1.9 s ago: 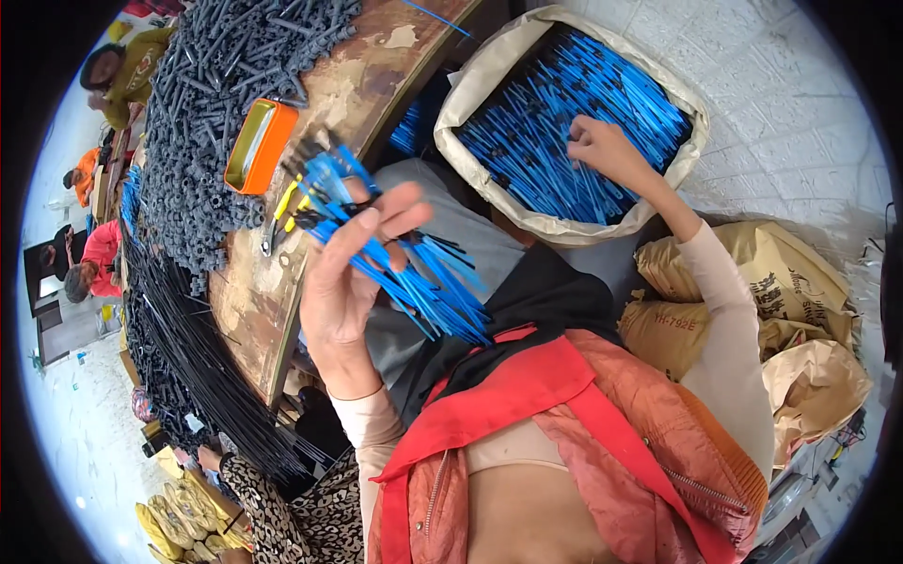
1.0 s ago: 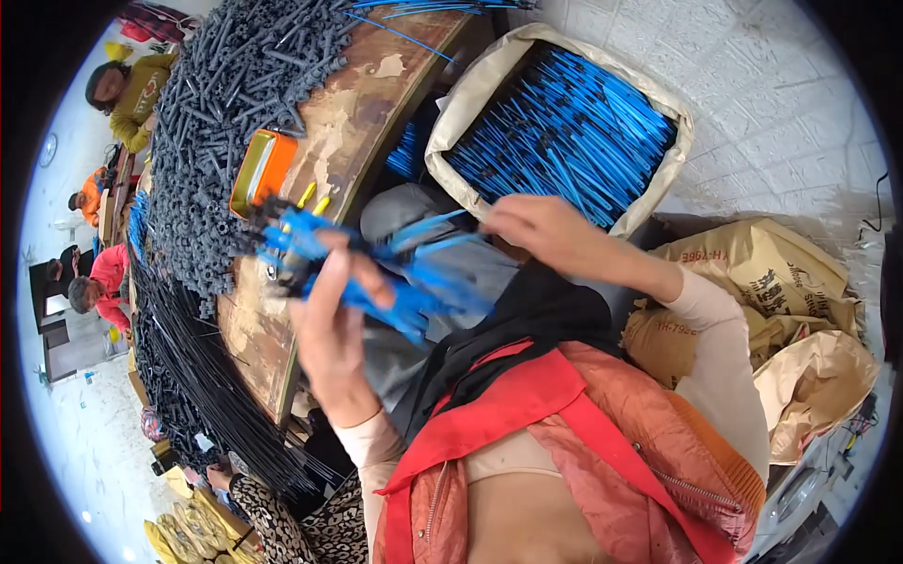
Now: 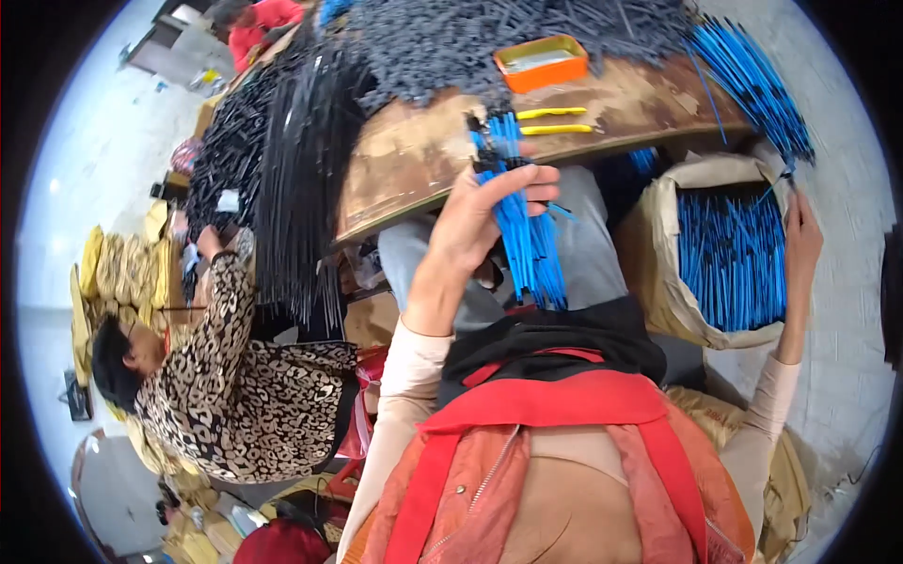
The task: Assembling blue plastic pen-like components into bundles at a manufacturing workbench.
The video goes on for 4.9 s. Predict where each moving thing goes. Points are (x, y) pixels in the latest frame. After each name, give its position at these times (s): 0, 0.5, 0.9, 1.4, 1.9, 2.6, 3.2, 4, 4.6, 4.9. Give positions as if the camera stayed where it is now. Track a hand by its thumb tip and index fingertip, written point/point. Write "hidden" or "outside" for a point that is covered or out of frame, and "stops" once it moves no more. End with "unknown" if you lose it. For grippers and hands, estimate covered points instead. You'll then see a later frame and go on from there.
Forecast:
bundle of blue ribs with black tips: (518, 211) (469, 229) (407, 231) (405, 231) (449, 186) (465, 201) (466, 219) (493, 267) (493, 264) (476, 276)
small handful of blue ribs: (787, 176) (721, 150) (509, 188) (474, 252) hidden hidden hidden hidden hidden hidden
thin metal wire: hidden hidden hidden hidden hidden hidden (518, 54) (457, 211) (453, 217) (477, 218)
left hand: (527, 172)/(529, 151) (470, 188)/(479, 166) (404, 197)/(411, 177) (413, 203)/(410, 195) (470, 184)/(467, 167) (460, 175)/(484, 172) (475, 194)/(485, 179) (510, 254)/(517, 242) (499, 248)/(500, 234) (484, 259)/(495, 240)
right hand: (792, 202)/(792, 189) (749, 95)/(724, 77) (492, 128)/(476, 137) (471, 227)/(464, 220) (541, 139)/(529, 125) (551, 61)/(546, 56) (524, 59)/(514, 52) (483, 216)/(462, 204) (481, 222)/(472, 212) (511, 225)/(487, 215)

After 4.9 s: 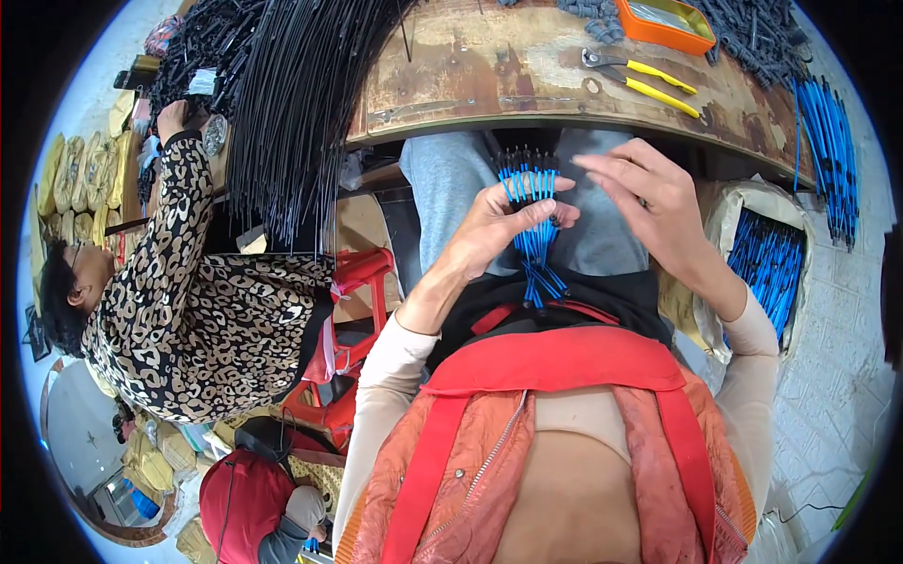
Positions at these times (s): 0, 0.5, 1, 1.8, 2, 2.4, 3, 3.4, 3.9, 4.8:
bundle of blue ribs with black tips: (533, 223) (537, 228) (539, 233) (538, 231) (538, 228) (542, 229) (542, 232) (543, 235) (544, 243) (548, 244)
thin metal wire: (570, 159) (561, 163) (566, 171) (564, 163) (561, 162) (558, 162) (545, 164) (539, 167) (534, 174) (515, 171)
left hand: (552, 206)/(566, 187) (556, 214)/(571, 193) (562, 219)/(577, 201) (563, 216)/(579, 197) (561, 215)/(577, 196) (566, 214)/(582, 196) (567, 217)/(582, 201) (567, 221)/(583, 205) (567, 232)/(582, 217) (564, 222)/(569, 217)
right hand: (608, 184)/(587, 162) (596, 195)/(573, 163) (612, 187)/(584, 161) (610, 183)/(590, 159) (600, 181)/(582, 157) (601, 182)/(577, 156) (594, 183)/(564, 161) (598, 189)/(556, 161) (584, 209)/(553, 172) (539, 184)/(538, 171)

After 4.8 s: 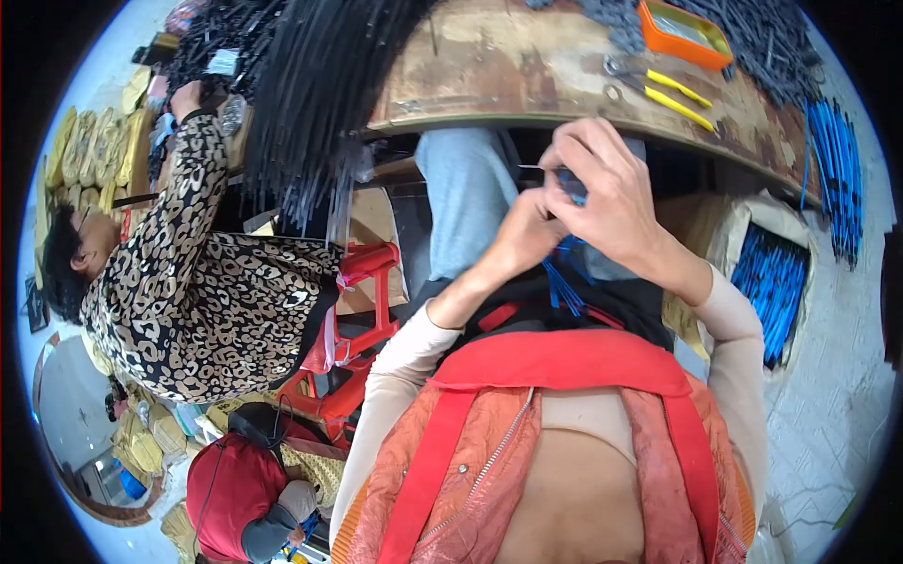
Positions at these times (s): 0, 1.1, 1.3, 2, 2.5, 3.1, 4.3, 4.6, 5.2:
bundle of blue ribs with black tips: (564, 240) (581, 140) (577, 150) (560, 154) (556, 161) (554, 158) (553, 149) (552, 147) (548, 124)
thin metal wire: (536, 166) hidden hidden (559, 117) (556, 121) (554, 116) (548, 97) (547, 96) (542, 75)
thin metal wire: hidden hidden hidden (612, 76) (594, 82) (589, 79) (591, 67) (586, 65) (572, 40)
left hand: (580, 221)/(585, 216) (628, 138)/(633, 125) (628, 149)/(631, 131) (586, 137)/(598, 124) (583, 141)/(594, 130) (581, 138)/(592, 128) (577, 127)/(589, 115) (578, 125)/(591, 115) (573, 103)/(584, 94)
right hand: (560, 178)/(560, 165) (709, 48)/(714, 51) (703, 36)/(700, 34) (649, 112)/(626, 80) (632, 113)/(608, 79) (636, 106)/(607, 73) (633, 88)/(610, 62) (632, 91)/(603, 61) (615, 64)/(586, 36)

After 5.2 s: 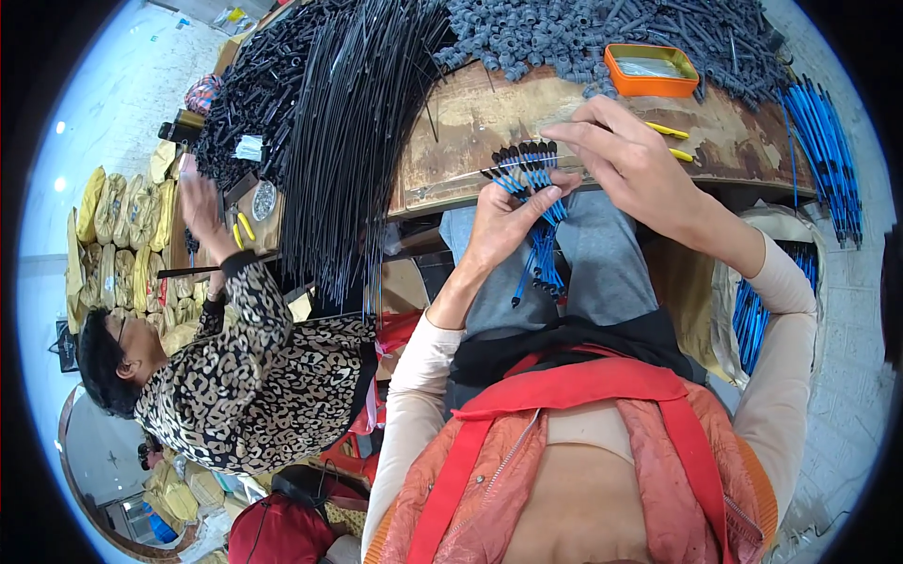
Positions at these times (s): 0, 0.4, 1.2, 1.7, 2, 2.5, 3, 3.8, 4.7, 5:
bundle of blue ribs with black tips: (536, 219) (528, 174) (487, 127) (498, 140) (501, 155) (506, 181) (470, 83) (485, 138) (475, 108) (467, 97)
thin metal wire: (522, 168) (511, 124) (460, 81) (473, 89) (476, 101) (482, 122) (487, 137) (494, 157) (436, 84) (432, 59)
thin metal wire: (540, 138) (515, 86) (458, 41) (514, 42) (527, 70) (486, 96) (492, 110) (497, 125) (457, 66) (444, 50)
left hand: (556, 192)/(565, 178) (545, 146)/(554, 133) (508, 97)/(520, 84) (520, 111)/(532, 97) unknown
right hand: (588, 151)/(553, 132) (566, 99)/(525, 76) (522, 50)/(464, 27) (561, 40)/(532, 23) (581, 62)/(558, 50) (559, 79)/(536, 62) (507, 62)/(463, 100) (495, 76)/(455, 122) (465, 87)/(453, 83) (445, 73)/(438, 72)

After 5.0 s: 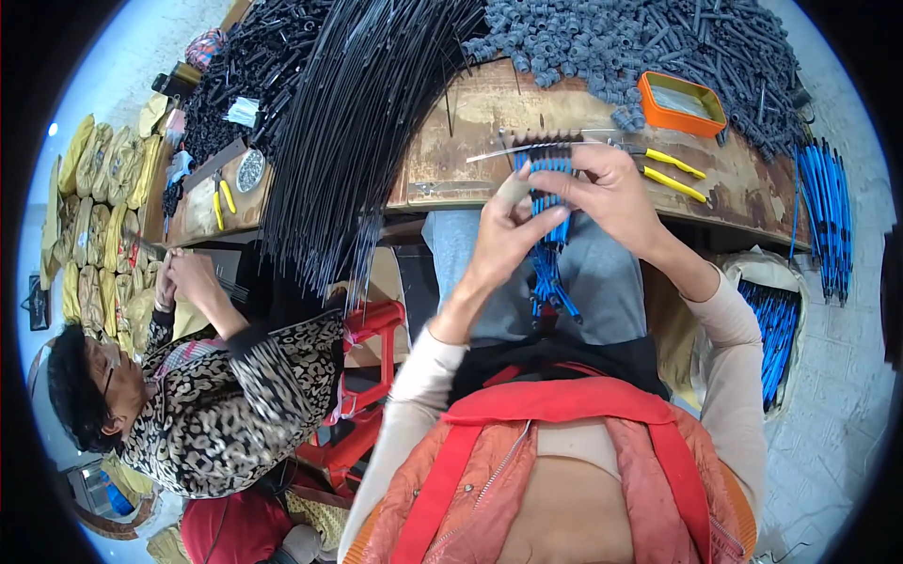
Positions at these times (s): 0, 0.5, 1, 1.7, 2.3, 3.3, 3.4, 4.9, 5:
bundle of blue ribs with black tips: (550, 219) (528, 206) (528, 230) (544, 236) stops
thin metal wire: (525, 148) (507, 138) (516, 203) (551, 234) (544, 219) (561, 237) (561, 238) (554, 212) (556, 212)
thin metal wire: (543, 142) (528, 128) (529, 177) (557, 208) (544, 198) (557, 213) (557, 214) (563, 200) (566, 199)
left hand: (558, 215)/(554, 179) (494, 210)/(491, 190) (545, 225)/(546, 164) (539, 228)/(561, 177) (549, 217)/(565, 176) (539, 225)/(566, 176) (538, 225)/(566, 176) (553, 221)/(568, 168) (554, 221)/(569, 166)
right hand: (540, 188)/(531, 178) (516, 174)/(501, 163) (528, 222)/(514, 208) (592, 251)/(587, 193) (695, 92)/(693, 87) (578, 146)/(555, 125) (577, 145)/(554, 125) (570, 133)/(554, 121) (565, 131)/(549, 118)

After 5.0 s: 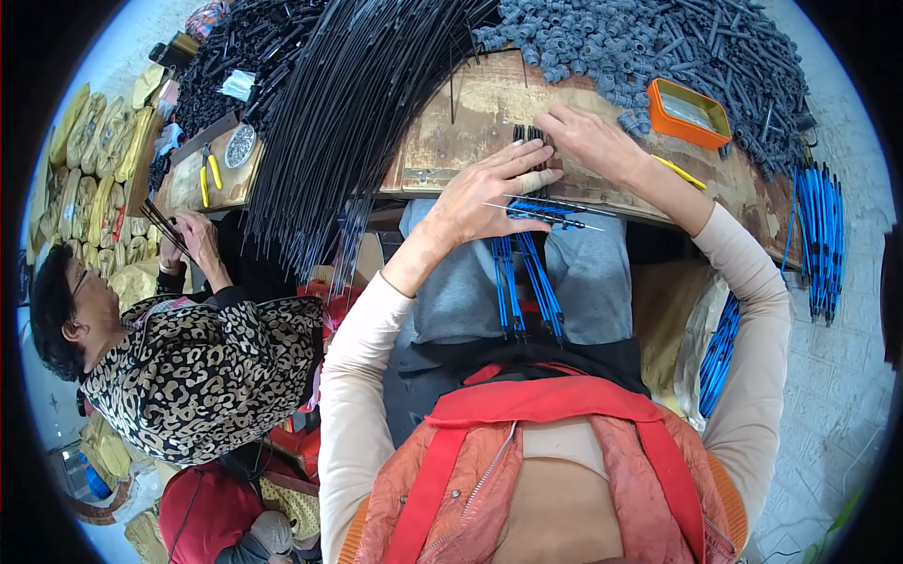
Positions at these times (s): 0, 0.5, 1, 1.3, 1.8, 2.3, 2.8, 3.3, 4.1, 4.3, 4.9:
bundle of blue ribs with black tips: (526, 237) (524, 236) (543, 219) (575, 237) (558, 248) (545, 262) (544, 253) (544, 251) (540, 248) stops
thin metal wire: (533, 128) (525, 127) (546, 142) (558, 152) (578, 168) (535, 210) (539, 199) (548, 179) (549, 175) (549, 174) (555, 169)
gray plastic connector: hidden hidden hidden hidden hidden hidden (589, 102) (503, 137) (510, 144) stops
left hand: (543, 226)/(564, 174) (546, 224)/(563, 174) (550, 212)/(559, 162) (582, 282)/(585, 249) (547, 284)/(557, 267) (544, 170)/(547, 158) (595, 121)/(592, 104) (493, 130)/(500, 109) (492, 128)/(509, 116) (499, 128)/(513, 115) (498, 148)/(511, 134)
right hand: (561, 139)/(547, 125) (581, 151)/(556, 113) (518, 187)/(513, 157) (553, 209)/(537, 172) (547, 243)/(536, 201) (517, 256)/(513, 231) (519, 251)/(516, 222) (525, 238)/(519, 213) (522, 230)/(514, 209) (523, 228)/(515, 207) (530, 222)/(518, 205)

